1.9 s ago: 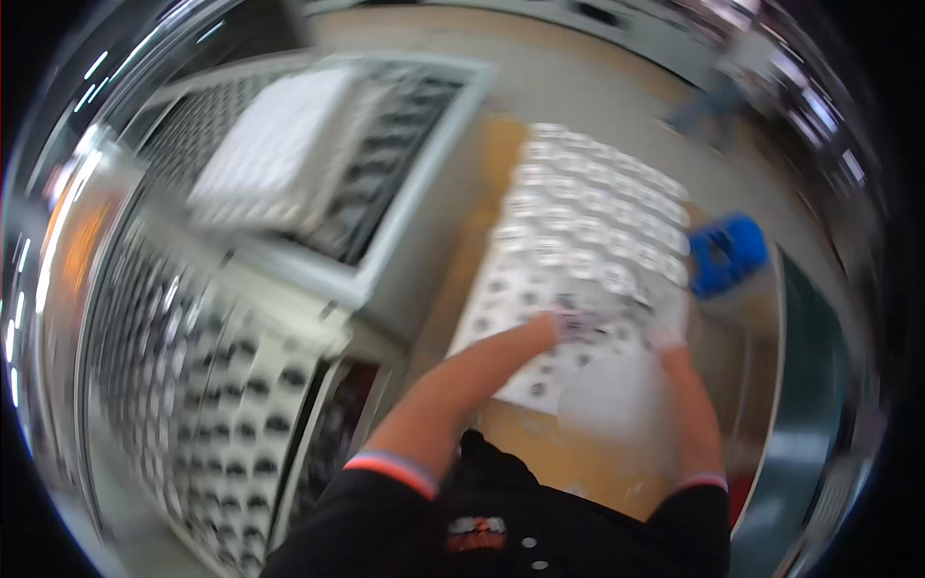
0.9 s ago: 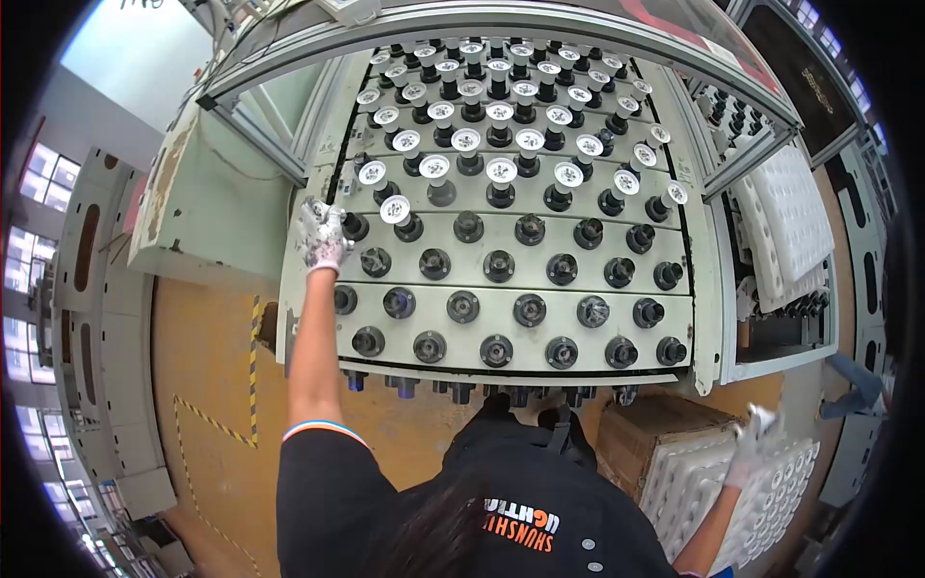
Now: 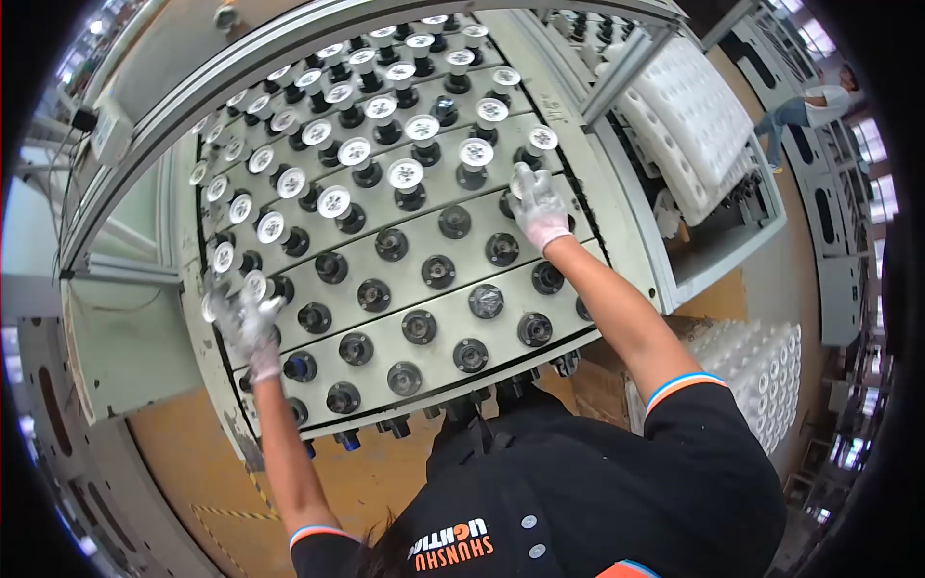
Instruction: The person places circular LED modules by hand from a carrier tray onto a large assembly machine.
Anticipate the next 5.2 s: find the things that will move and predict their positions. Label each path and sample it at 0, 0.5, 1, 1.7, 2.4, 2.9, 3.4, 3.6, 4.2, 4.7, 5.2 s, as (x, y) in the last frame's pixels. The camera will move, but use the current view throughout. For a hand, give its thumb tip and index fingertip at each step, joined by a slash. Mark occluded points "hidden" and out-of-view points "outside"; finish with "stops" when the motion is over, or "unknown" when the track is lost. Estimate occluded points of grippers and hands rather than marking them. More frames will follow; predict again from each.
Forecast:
round white LED module: (520, 184) (514, 153) stops
round white LED module: hidden hidden hidden hidden (756, 402) (696, 345) (270, 282) (272, 271) (277, 269) stops
round white LED module: hidden hidden hidden hidden (758, 422) (757, 420) (697, 329) (580, 286) (418, 235) (421, 213) (421, 213)
left hand: (250, 283)/(223, 279) (330, 230)/(313, 209) (332, 228)/(304, 200) (568, 277)/(577, 252) (752, 410)/(765, 395) (717, 362)/(711, 334) (298, 284)/(266, 273) (305, 285)/(281, 271) (315, 277)/(278, 257) (368, 236)/(354, 193) (354, 248)/(346, 231)
right hand: (510, 197)/(518, 167) (495, 184)/(497, 159) (423, 205)/(432, 198) (746, 402)/(748, 396) (754, 423)/(766, 408) (754, 421)/(765, 408) (695, 339)/(712, 307) (584, 293)/(599, 250) (420, 244)/(407, 219) (486, 193)/(476, 181) (476, 208)/(491, 194)

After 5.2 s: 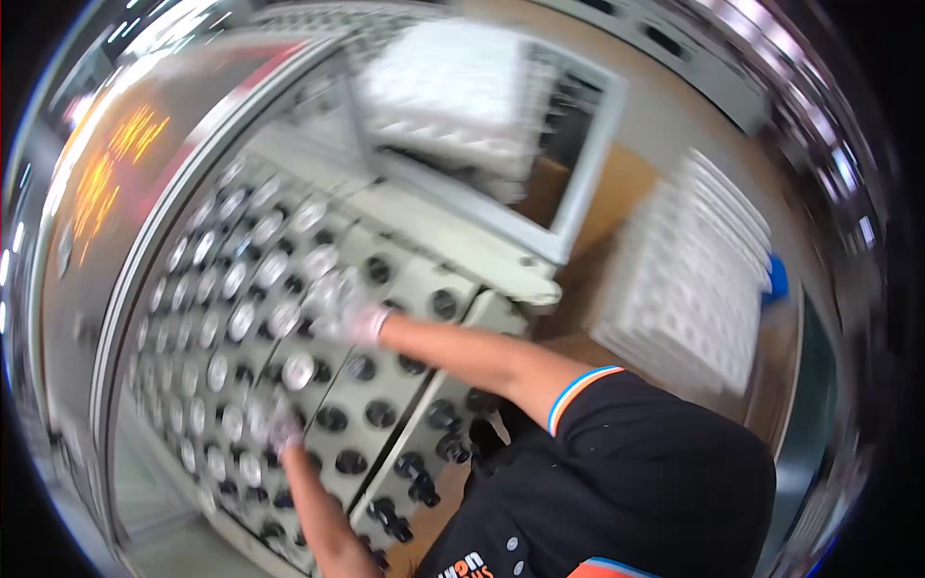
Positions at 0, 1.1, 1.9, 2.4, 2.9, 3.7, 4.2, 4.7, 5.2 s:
round white LED module: hidden (717, 227) (335, 424) (270, 455) (265, 453) (265, 453) hidden hidden hidden
round white LED module: hidden (756, 270) (738, 253) (483, 208) (357, 251) (353, 246) hidden hidden hidden
left hand: (283, 408)/(270, 398) (714, 239)/(719, 217) (346, 421)/(329, 419) (290, 450)/(269, 444) (282, 445)/(258, 454) (296, 377)/(254, 366) (303, 365)/(286, 357) (667, 237)/(663, 221) (716, 224)/(724, 202)
right hand: (320, 329)/(323, 308) (747, 281)/(757, 255) (739, 237)/(751, 221) (484, 221)/(471, 185) (359, 262)/(339, 242) (349, 302)/(347, 303) (458, 292)/(451, 262) (738, 255)/(739, 245) (724, 254)/(723, 241)

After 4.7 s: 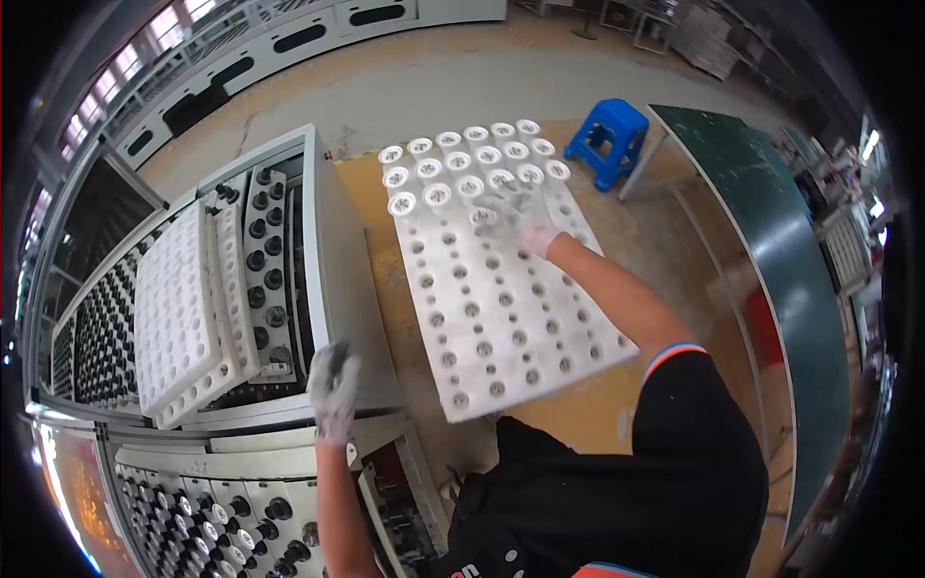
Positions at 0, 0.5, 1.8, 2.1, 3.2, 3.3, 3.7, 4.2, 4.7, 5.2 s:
round white LED module: hidden (437, 197) outside outside outside outside hidden hidden hidden hidden
round white LED module: (481, 217) (486, 222) outside outside outside outside hidden hidden hidden hidden
round white LED module: hidden hidden hidden hidden hidden hidden hidden (476, 185) (491, 194) (323, 470)
left hand: (353, 361)/(343, 342) (447, 216)/(439, 179) outside outside outside outside outside (464, 272)/(447, 240) (500, 203)/(493, 173) (327, 462)/(316, 460)
right hand: (497, 225)/(490, 213) (488, 233)/(474, 221) outside outside outside outside (325, 551)/(320, 547) (534, 188)/(527, 167) (531, 195)/(526, 170) (526, 181)/(511, 157)

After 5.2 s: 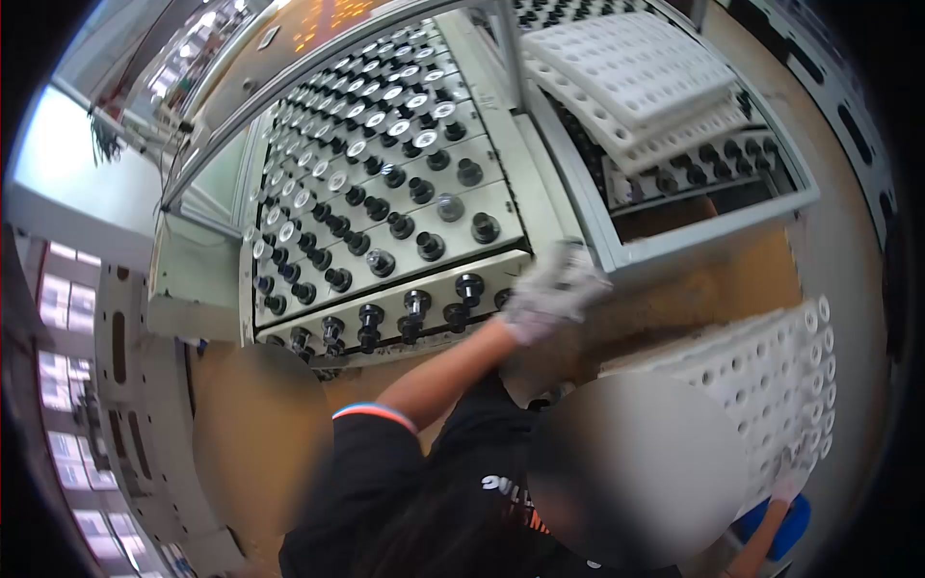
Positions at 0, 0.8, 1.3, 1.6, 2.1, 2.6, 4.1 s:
round white LED module: (581, 275) (324, 221) (306, 201) (306, 201) (306, 201) hidden hidden
round white LED module: (793, 460) (462, 162) (453, 154) (425, 135) stops
left hand: (596, 283)/(589, 265) (338, 223)/(322, 210) (326, 195)/(308, 186) (373, 183)/(358, 152) (382, 185)/(368, 157) (386, 167)/(383, 154) (707, 297)/(704, 279)
right hand: (792, 452)/(812, 435) (487, 171)/(492, 141) (459, 171)/(457, 148) (449, 154)/(449, 122) (396, 184)/(401, 181) (582, 213)/(584, 205) (805, 438)/(820, 424)

